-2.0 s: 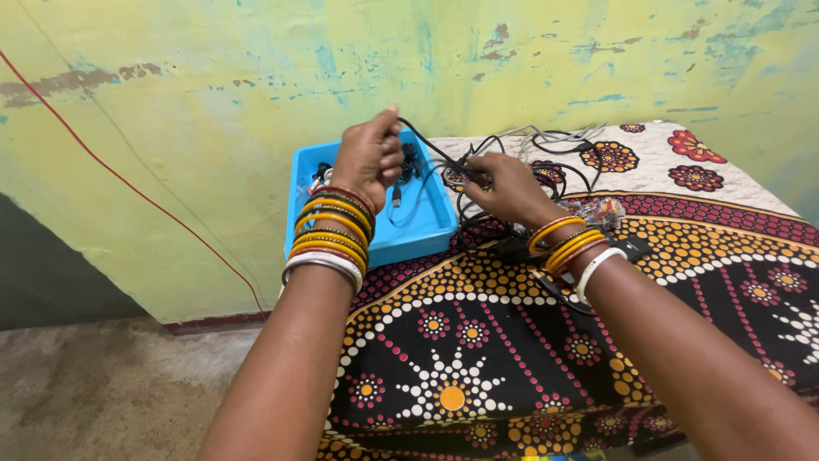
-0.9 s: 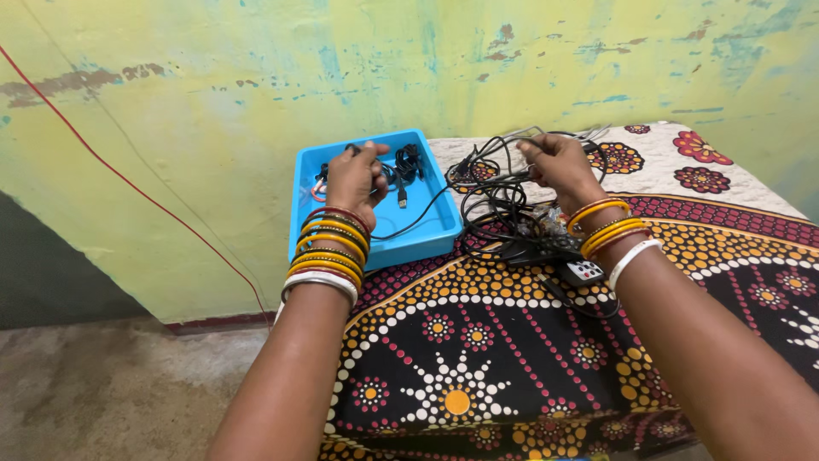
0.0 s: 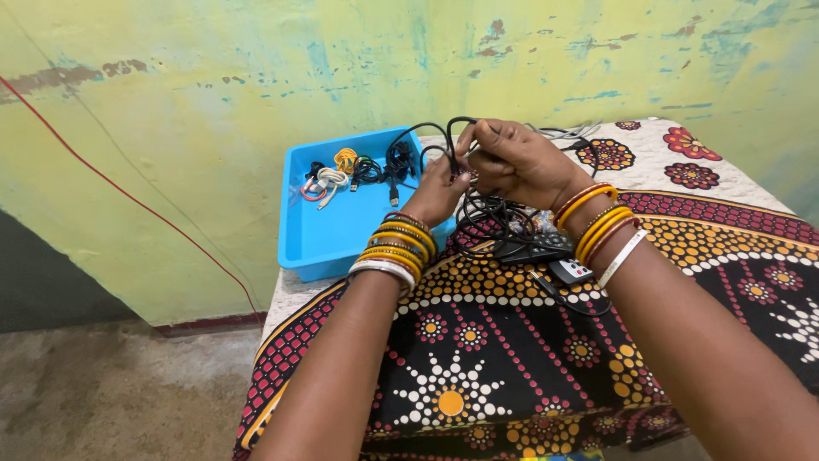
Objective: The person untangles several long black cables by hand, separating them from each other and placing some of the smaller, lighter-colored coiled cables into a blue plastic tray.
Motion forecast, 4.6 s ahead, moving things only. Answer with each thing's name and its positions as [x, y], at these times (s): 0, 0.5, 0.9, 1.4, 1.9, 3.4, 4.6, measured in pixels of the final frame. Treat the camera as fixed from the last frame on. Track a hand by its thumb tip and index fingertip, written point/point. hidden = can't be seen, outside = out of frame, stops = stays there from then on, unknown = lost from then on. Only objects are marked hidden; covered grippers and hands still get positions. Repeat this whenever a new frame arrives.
long black cable: [448, 134] [432, 144] [370, 128] [386, 159] [430, 193] [407, 171] [426, 206]
left hand: [471, 174]/[466, 147] [421, 171]/[418, 170] [362, 137]/[360, 136] [395, 156]/[401, 163] [430, 179]/[421, 195] [366, 131]/[387, 129] [389, 175]/[396, 160]
right hand: [487, 123]/[463, 150] [470, 179]/[457, 184] [472, 217]/[468, 192] [469, 193]/[459, 187] [514, 172]/[485, 151] [429, 167]/[434, 177] [445, 221]/[447, 218]

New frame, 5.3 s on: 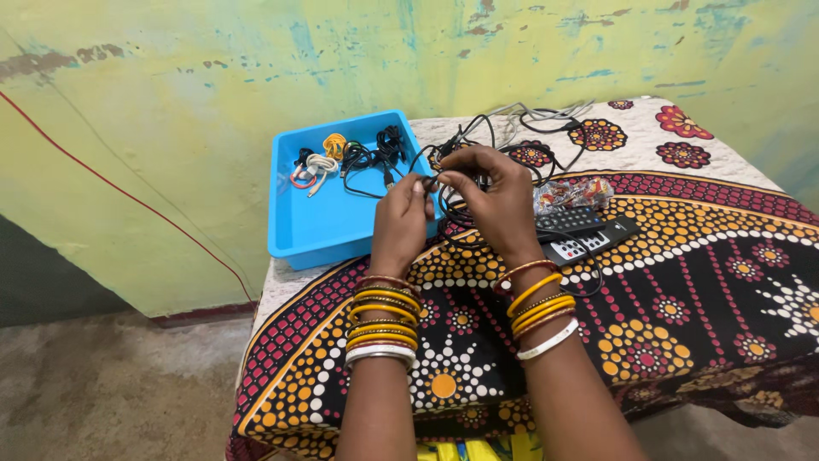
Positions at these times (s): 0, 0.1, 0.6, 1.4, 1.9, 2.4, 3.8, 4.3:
long black cable: [430, 182] [430, 184] [428, 191] [437, 201] [408, 191] [421, 188] stops
left hand: [417, 183]/[428, 192] [422, 181]/[440, 194] [411, 177]/[436, 190] [423, 192]/[435, 209] [382, 179]/[397, 190] [403, 174]/[420, 176] [391, 175]/[386, 182] [403, 179]/[406, 189]
right hand: [445, 175]/[448, 165] [446, 175]/[445, 168] [445, 172]/[441, 165] [454, 168]/[454, 165] [419, 192]/[420, 181] [438, 179]/[432, 169] [439, 182]/[432, 181] [439, 170]/[429, 164]

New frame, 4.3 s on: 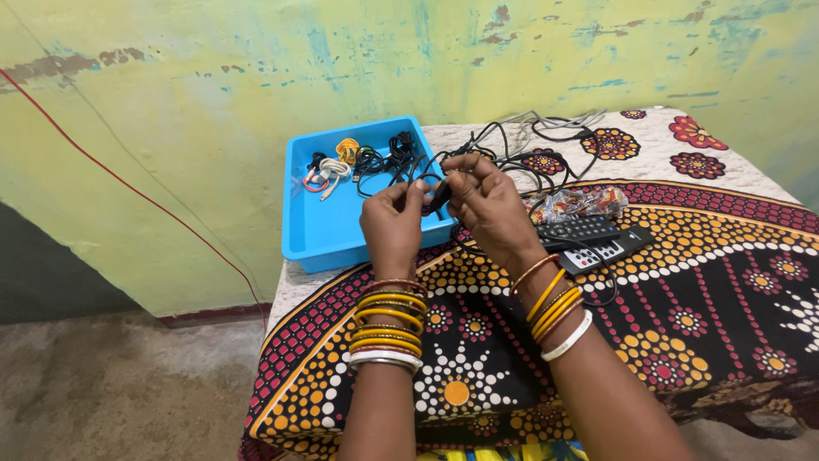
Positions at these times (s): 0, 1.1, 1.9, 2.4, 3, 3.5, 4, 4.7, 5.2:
long black cable: [433, 193] [431, 196] [428, 198] [432, 207] [437, 203] [418, 196] [426, 205] [408, 199] [416, 201]
left hand: [418, 184]/[421, 194] [444, 196]/[440, 189] [439, 196]/[436, 190] [438, 207]/[428, 198] [448, 204]/[440, 200] [422, 191]/[414, 192] [426, 184]/[432, 198] [387, 188]/[397, 193] [416, 183]/[410, 188]
right hand: [456, 175]/[446, 169] [461, 188]/[454, 184] [449, 192]/[450, 190] [464, 178]/[455, 167] [446, 176]/[453, 188] [434, 195]/[424, 185] [427, 195]/[433, 179] [414, 203]/[410, 196] [421, 195]/[417, 181]

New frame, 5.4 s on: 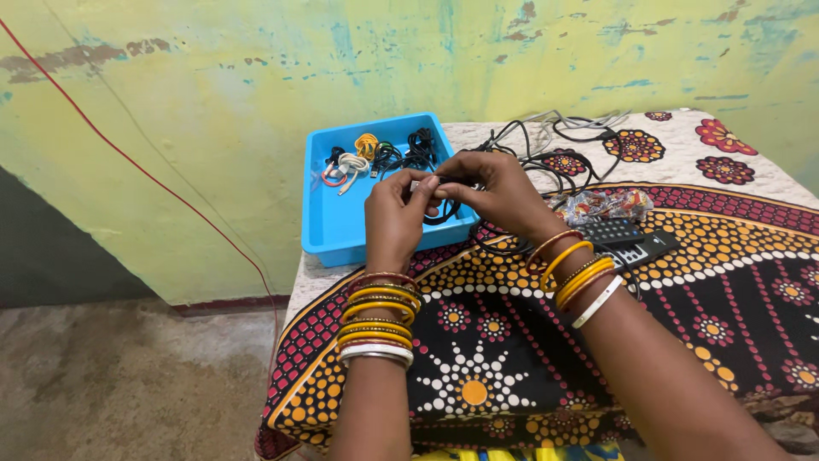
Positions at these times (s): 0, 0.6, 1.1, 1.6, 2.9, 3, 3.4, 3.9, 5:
long black cable: [438, 202] [427, 199] [438, 195] [423, 176] [428, 195] [435, 197] [430, 192] [437, 195] [413, 196]
left hand: [434, 178]/[438, 186] [407, 184]/[413, 183] [430, 181]/[443, 193] [405, 153]/[423, 176] [404, 164]/[415, 189] [419, 167]/[424, 196] [427, 166]/[427, 198] [420, 168]/[431, 199] [389, 158]/[410, 171]
right hand: [440, 190]/[438, 178] [439, 199]/[433, 192] [443, 179]/[436, 169] [442, 157]/[436, 183] [432, 170]/[415, 155] [440, 166]/[422, 162] [454, 171]/[454, 192] [437, 188]/[441, 190] [427, 219]/[426, 220]

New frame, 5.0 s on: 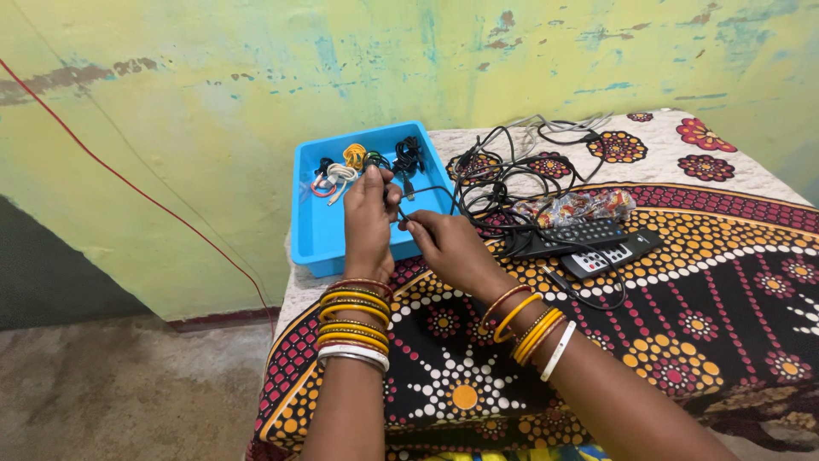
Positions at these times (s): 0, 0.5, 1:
long black cable: [395, 205] [397, 195] [426, 210]
left hand: [371, 168]/[392, 180] [400, 176]/[396, 196] [415, 189]/[422, 230]
right hand: [410, 227]/[410, 228] [427, 217]/[429, 213] [425, 212]/[428, 201]

